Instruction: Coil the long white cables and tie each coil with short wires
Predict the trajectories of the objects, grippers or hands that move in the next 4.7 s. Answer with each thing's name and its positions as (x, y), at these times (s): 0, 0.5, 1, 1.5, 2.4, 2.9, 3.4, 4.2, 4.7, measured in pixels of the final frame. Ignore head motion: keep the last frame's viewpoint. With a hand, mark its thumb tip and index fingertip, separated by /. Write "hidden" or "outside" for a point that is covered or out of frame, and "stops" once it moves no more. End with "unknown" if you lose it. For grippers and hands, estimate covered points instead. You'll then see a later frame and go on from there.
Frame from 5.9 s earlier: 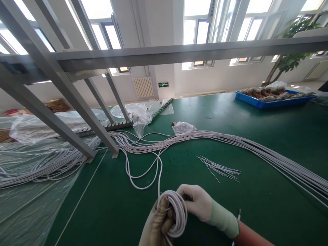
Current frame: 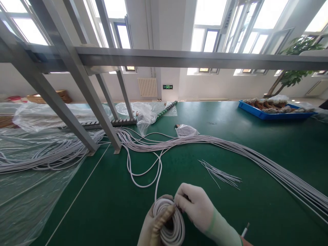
coiled white cable: (169, 221) (169, 223) (177, 223) (176, 208) (167, 209) (172, 210) (177, 211) (165, 210) (173, 215)
short white tie wire: (175, 206) (178, 211) (181, 209) (179, 202) (175, 190) (179, 195) (183, 199) (173, 193) (180, 200)
left hand: (169, 205)/(163, 206) (168, 207)/(162, 207) (177, 200)/(176, 203) (187, 199)/(182, 194) (162, 187)/(163, 191) unknown
right hand: (175, 197)/(176, 205) (179, 212)/(173, 208) (183, 216)/(183, 216) (184, 191)/(188, 202) (196, 157)/(195, 167) (190, 174)/(179, 165) (183, 203)/(189, 205) (193, 168)/(183, 185) (179, 197)/(182, 203)

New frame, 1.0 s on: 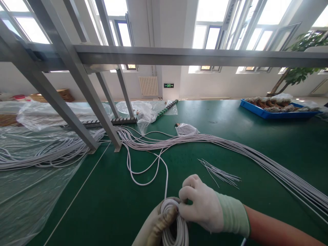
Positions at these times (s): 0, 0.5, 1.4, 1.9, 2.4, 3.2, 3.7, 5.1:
coiled white cable: (174, 221) (174, 206) (165, 207) (169, 208) (174, 210) (163, 208) (169, 213) (168, 209)
short white tie wire: (178, 208) (176, 201) (173, 189) (177, 193) (181, 198) (171, 191) (177, 198) (176, 191)
left hand: (174, 198)/(173, 201) (184, 197)/(180, 193) (160, 185)/(161, 189) unknown
right hand: (180, 215)/(180, 214) (182, 190)/(186, 201) (195, 156)/(194, 165) (188, 173)/(178, 164) (181, 202)/(186, 204) (192, 167)/(181, 184) (176, 196)/(180, 201) (180, 186)/(173, 189)

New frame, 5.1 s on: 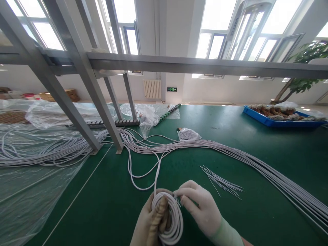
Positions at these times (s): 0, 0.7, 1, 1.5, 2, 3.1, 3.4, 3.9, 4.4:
coiled white cable: (168, 218) (167, 198) (168, 208) (165, 193) (174, 193) (163, 209) (161, 207) hidden hidden
short white tie wire: (176, 199) (176, 194) (176, 191) (169, 191) (163, 191) hidden hidden hidden hidden
left hand: (167, 192)/(168, 197) (157, 205)/(168, 185) (156, 209)/(170, 190) unknown
right hand: (181, 194)/(174, 196) (169, 221)/(170, 193) (196, 179)/(193, 178) (163, 208)/(164, 192) (178, 186)/(170, 188) (186, 189)/(184, 190) (211, 185)/(212, 184) (209, 185)/(211, 184) (197, 181)/(193, 183)

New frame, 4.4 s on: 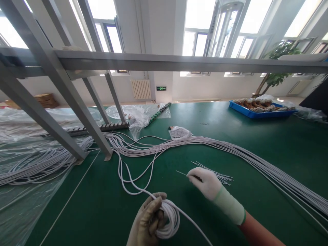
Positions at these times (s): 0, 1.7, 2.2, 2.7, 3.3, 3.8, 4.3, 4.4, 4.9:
coiled white cable: hidden (170, 206) (168, 229) (169, 224) (172, 226) (173, 230) (170, 227) (170, 228) (174, 236)
short white tie wire: hidden hidden hidden (171, 240) (173, 241) outside hidden hidden hidden
short white tie wire: (186, 175) (186, 180) (177, 188) (175, 194) (179, 205) (171, 225) (169, 212) hidden hidden
right hand: (190, 177)/(187, 179) (172, 201)/(173, 187) (168, 222)/(164, 217) (182, 200)/(170, 188) (183, 203)/(181, 210) (176, 209)/(176, 214) (176, 232)/(169, 207) (174, 230)/(170, 203) (167, 225)/(161, 200)

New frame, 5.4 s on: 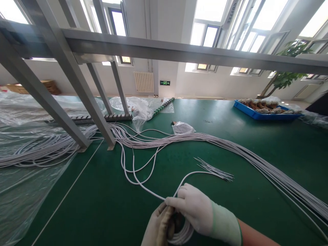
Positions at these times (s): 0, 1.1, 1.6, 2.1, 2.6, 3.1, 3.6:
coiled white cable: (178, 228) hidden hidden (176, 227) (181, 233) (180, 231) (178, 219)
short white tie wire: hidden (180, 215) (184, 221) (180, 206) (183, 217) (181, 216) (181, 207)
right hand: (177, 211)/(166, 204) (186, 219)/(180, 214) (183, 231)/(189, 228) (189, 186)/(191, 201) (182, 215)/(187, 218) (185, 218)/(180, 214) (183, 201)/(187, 210)

